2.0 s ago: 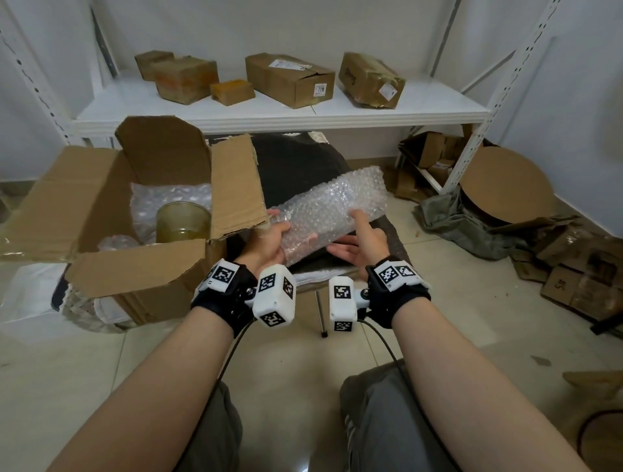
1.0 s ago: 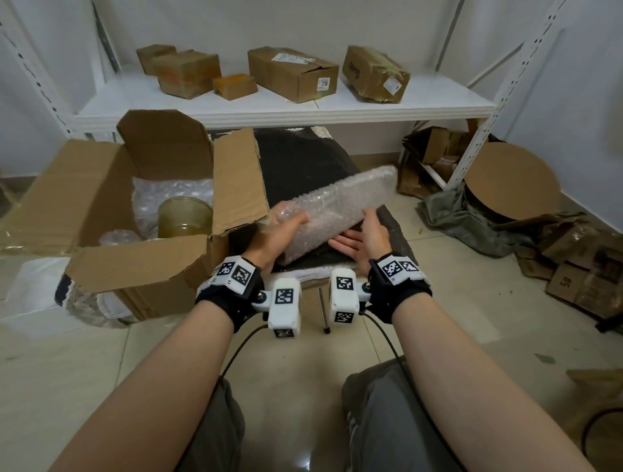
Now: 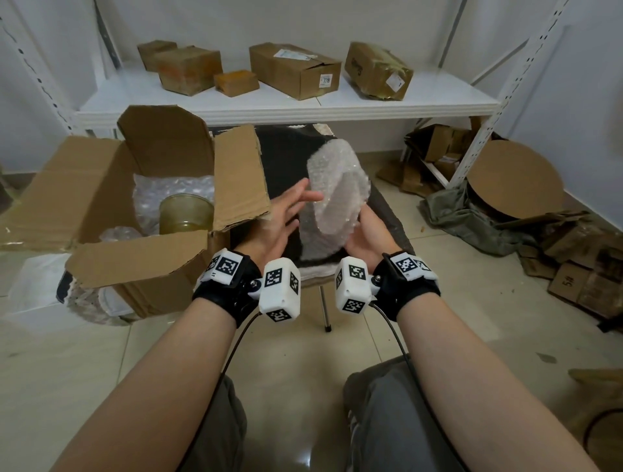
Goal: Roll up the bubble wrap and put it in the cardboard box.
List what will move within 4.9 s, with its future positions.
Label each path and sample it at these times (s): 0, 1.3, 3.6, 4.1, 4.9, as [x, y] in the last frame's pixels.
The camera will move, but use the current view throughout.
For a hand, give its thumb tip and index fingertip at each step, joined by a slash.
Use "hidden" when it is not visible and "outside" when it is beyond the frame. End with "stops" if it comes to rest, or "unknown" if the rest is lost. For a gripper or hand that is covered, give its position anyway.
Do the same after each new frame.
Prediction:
clear bubble wrap: [333, 199] [311, 204] [327, 213] [328, 212] [382, 129]
left hand: [303, 186]/[324, 198] [284, 186]/[306, 193] [279, 202]/[287, 204] [299, 212]/[289, 195] [348, 119]/[343, 101]
right hand: [338, 193]/[340, 203] [332, 211]/[319, 219] [371, 211]/[360, 204] [365, 211]/[360, 212] [413, 153]/[411, 151]

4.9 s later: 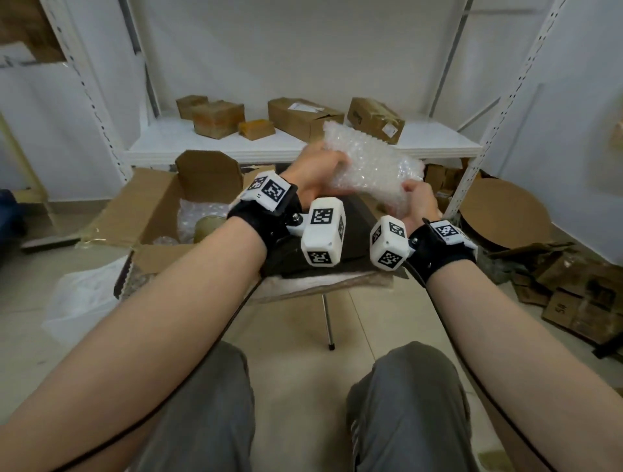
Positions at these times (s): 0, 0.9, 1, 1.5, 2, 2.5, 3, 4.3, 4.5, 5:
clear bubble wrap: [372, 168] [222, 168] [220, 168] [200, 189] [216, 204] [219, 206] [220, 206] [230, 231] stops
left hand: [347, 162]/[344, 150] [206, 185]/[193, 179] [204, 189]/[190, 183] [212, 204]/[213, 173] [231, 222]/[236, 204] [222, 237]/[218, 243] [224, 168]/[228, 186] [224, 230]/[234, 221] [228, 230]/[234, 230] [226, 248]/[230, 244]
right hand: [396, 186]/[396, 184] [263, 153]/[267, 136] [262, 156]/[261, 141] [227, 156]/[214, 153] [211, 162]/[229, 172] [214, 171]/[223, 174] [229, 149]/[236, 146] [225, 219]/[222, 204] [229, 223]/[222, 202] [231, 233]/[232, 209]

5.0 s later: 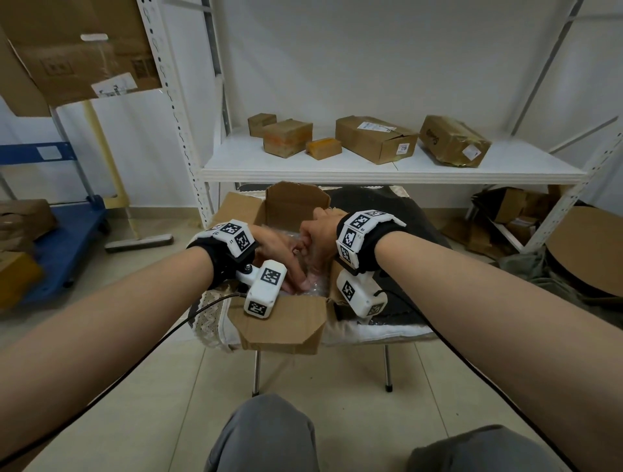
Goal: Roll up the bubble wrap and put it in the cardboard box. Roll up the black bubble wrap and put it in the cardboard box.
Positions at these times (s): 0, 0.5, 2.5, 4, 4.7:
clear bubble wrap: [313, 276] [318, 273] [334, 248] stops
black bubble wrap: [391, 282] [391, 282] [391, 282] [391, 282] [405, 251]
left hand: [307, 291]/[308, 283] [305, 285]/[312, 289] [293, 248]/[292, 252] [335, 241]/[324, 218] [394, 323]/[388, 299]
right hand: [309, 272]/[310, 244] [321, 260]/[312, 250] [324, 230]/[301, 251] [389, 264]/[381, 268] [433, 296]/[443, 295]

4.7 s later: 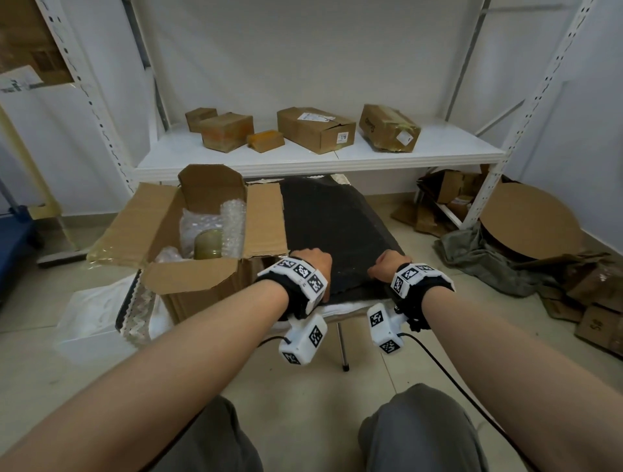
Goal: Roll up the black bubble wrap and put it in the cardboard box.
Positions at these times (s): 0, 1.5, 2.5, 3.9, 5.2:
black bubble wrap: [333, 234] [359, 262] [376, 240] [382, 234] [388, 187]
left hand: [324, 303]/[319, 281] [341, 265]/[337, 268] [334, 265]/[351, 261] [351, 248]/[356, 243] [372, 180]/[370, 189]
right hand: [364, 274]/[376, 273] [372, 260]/[404, 264] [402, 233]/[392, 255] [387, 227]/[368, 242] [390, 197]/[383, 196]

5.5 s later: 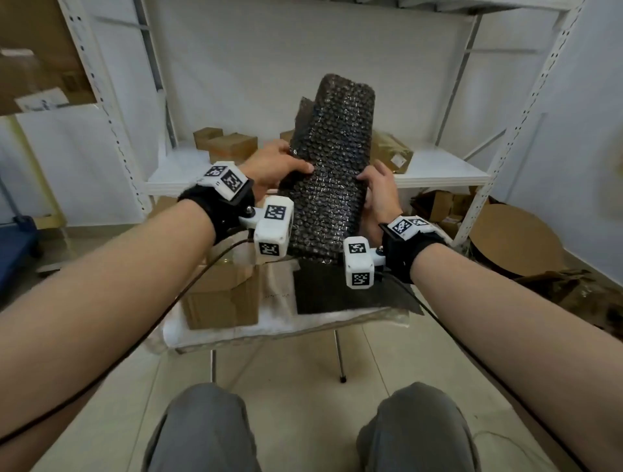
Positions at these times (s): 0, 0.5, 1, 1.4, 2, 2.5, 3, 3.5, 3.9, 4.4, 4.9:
black bubble wrap: [331, 170] [245, 191] [222, 190] [208, 196] [192, 212] [198, 228] [200, 228] [199, 238] [205, 223] [222, 209] [197, 237]
left hand: [312, 167]/[306, 157] [218, 193]/[224, 172] [191, 192]/[203, 180] [168, 182]/[179, 177] [193, 203]/[175, 168] [216, 206]/[200, 187] [200, 205]/[199, 187] [199, 209]/[208, 207] [195, 195]/[188, 194] [182, 186]/[182, 171] [218, 209]/[200, 219]
right hand: [348, 178]/[361, 167] [276, 204]/[292, 176] [252, 204]/[259, 188] [239, 182]/[218, 197] [216, 222]/[230, 198] [202, 240]/[220, 225] [207, 242]/[214, 220] [191, 239]/[217, 236] [228, 217]/[235, 209] [229, 197]/[246, 193] [192, 238]/[218, 217]

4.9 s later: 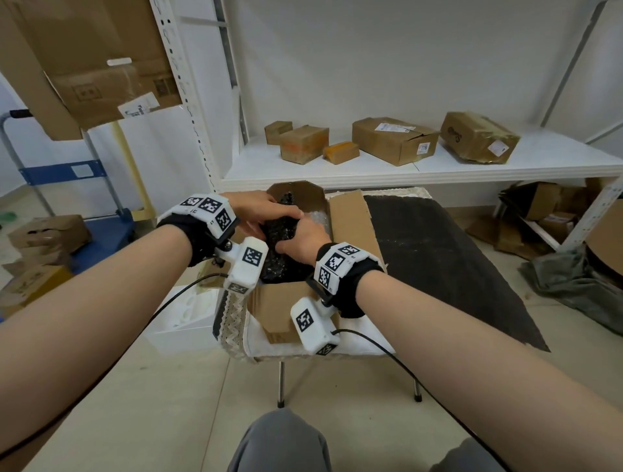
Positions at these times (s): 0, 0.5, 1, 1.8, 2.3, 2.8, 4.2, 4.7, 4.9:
black bubble wrap: [279, 243] [273, 242] [276, 248] [284, 237] [282, 236] [272, 240] [273, 254] [269, 249] [267, 251]
left hand: [304, 215]/[283, 224] [275, 230]/[294, 204] [276, 239]/[289, 226] [279, 228]/[277, 214] [268, 206]/[261, 209] [273, 221]/[272, 194] [279, 270]/[276, 261] [274, 232]/[282, 214] [265, 236]/[280, 214]
right hand: [275, 245]/[299, 221] [255, 245]/[280, 250] [258, 261]/[287, 246] [285, 235]/[315, 208] [282, 262]/[283, 256] [267, 248]/[296, 237] [265, 270]/[288, 259] [264, 282]/[295, 280] [269, 286]/[291, 282]

